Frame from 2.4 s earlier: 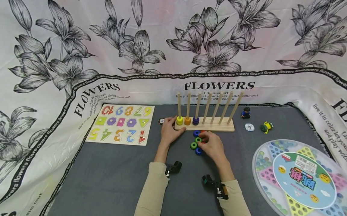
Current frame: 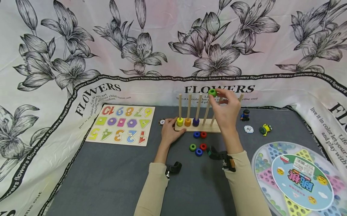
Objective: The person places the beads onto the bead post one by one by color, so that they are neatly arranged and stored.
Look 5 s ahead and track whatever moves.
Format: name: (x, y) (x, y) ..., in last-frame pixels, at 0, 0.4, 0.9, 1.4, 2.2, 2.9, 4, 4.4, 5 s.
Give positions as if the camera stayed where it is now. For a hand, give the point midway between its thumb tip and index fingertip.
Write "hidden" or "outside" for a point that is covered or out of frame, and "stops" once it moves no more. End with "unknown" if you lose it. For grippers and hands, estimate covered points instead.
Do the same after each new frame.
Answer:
green bead: (212, 92) (211, 93) (203, 124) stops
green bead: (193, 148) (193, 148) (193, 148) (193, 148) (192, 148) (194, 139) (211, 101) (212, 93) (204, 121)
right hand: (215, 93) (215, 93) (212, 106) (199, 134) (195, 148) (197, 139) (214, 101) (215, 92) (214, 99)

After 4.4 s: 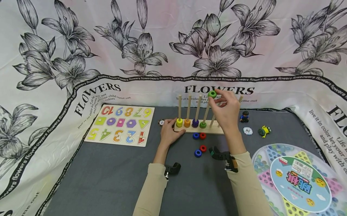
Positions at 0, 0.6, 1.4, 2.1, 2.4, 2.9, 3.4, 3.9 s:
green bead: (212, 94) (204, 122) stops
red bead: (203, 148) (203, 148) (203, 148) (203, 147) (204, 146) (207, 142) (210, 132) (215, 117)
right hand: (215, 94) (214, 100) (207, 144) (205, 147) (207, 145) (210, 141) (213, 132) (218, 118)

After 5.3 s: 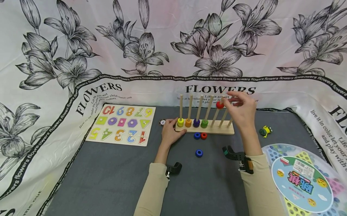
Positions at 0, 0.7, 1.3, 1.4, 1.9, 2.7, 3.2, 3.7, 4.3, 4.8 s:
red bead: (220, 105) (212, 125) stops
red bead: (204, 136) (204, 136) (204, 136) (204, 136) (204, 137) (208, 130) (219, 114) (225, 98) (224, 95) (213, 122)
right hand: (227, 96) (224, 112) (208, 132) (207, 134) (206, 137) (211, 130) (222, 114) (228, 98) (226, 94) (226, 98)

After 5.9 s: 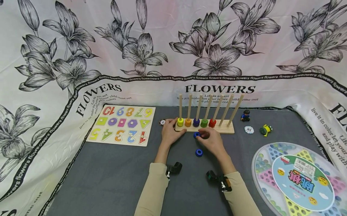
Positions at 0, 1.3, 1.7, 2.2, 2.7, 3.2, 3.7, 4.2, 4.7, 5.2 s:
blue bead: (197, 135) (197, 135) (201, 133) (210, 124) (228, 107) (235, 94) (234, 93) (220, 125) stops
right hand: (200, 134) (200, 135) (204, 133) (213, 124) (231, 107) (239, 94) (237, 93) (232, 104) (209, 135) (199, 152)

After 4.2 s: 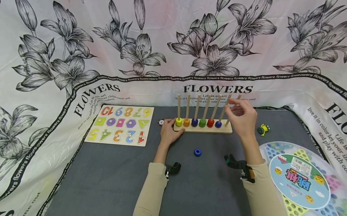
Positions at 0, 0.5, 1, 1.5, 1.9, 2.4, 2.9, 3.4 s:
blue bead: (197, 152) (197, 152) (197, 152) (201, 148) (206, 140) (215, 127) (220, 119) (223, 115)
right hand: (229, 104) (207, 135) (197, 152) (202, 148) (208, 139) (216, 127) (221, 119) (224, 115)

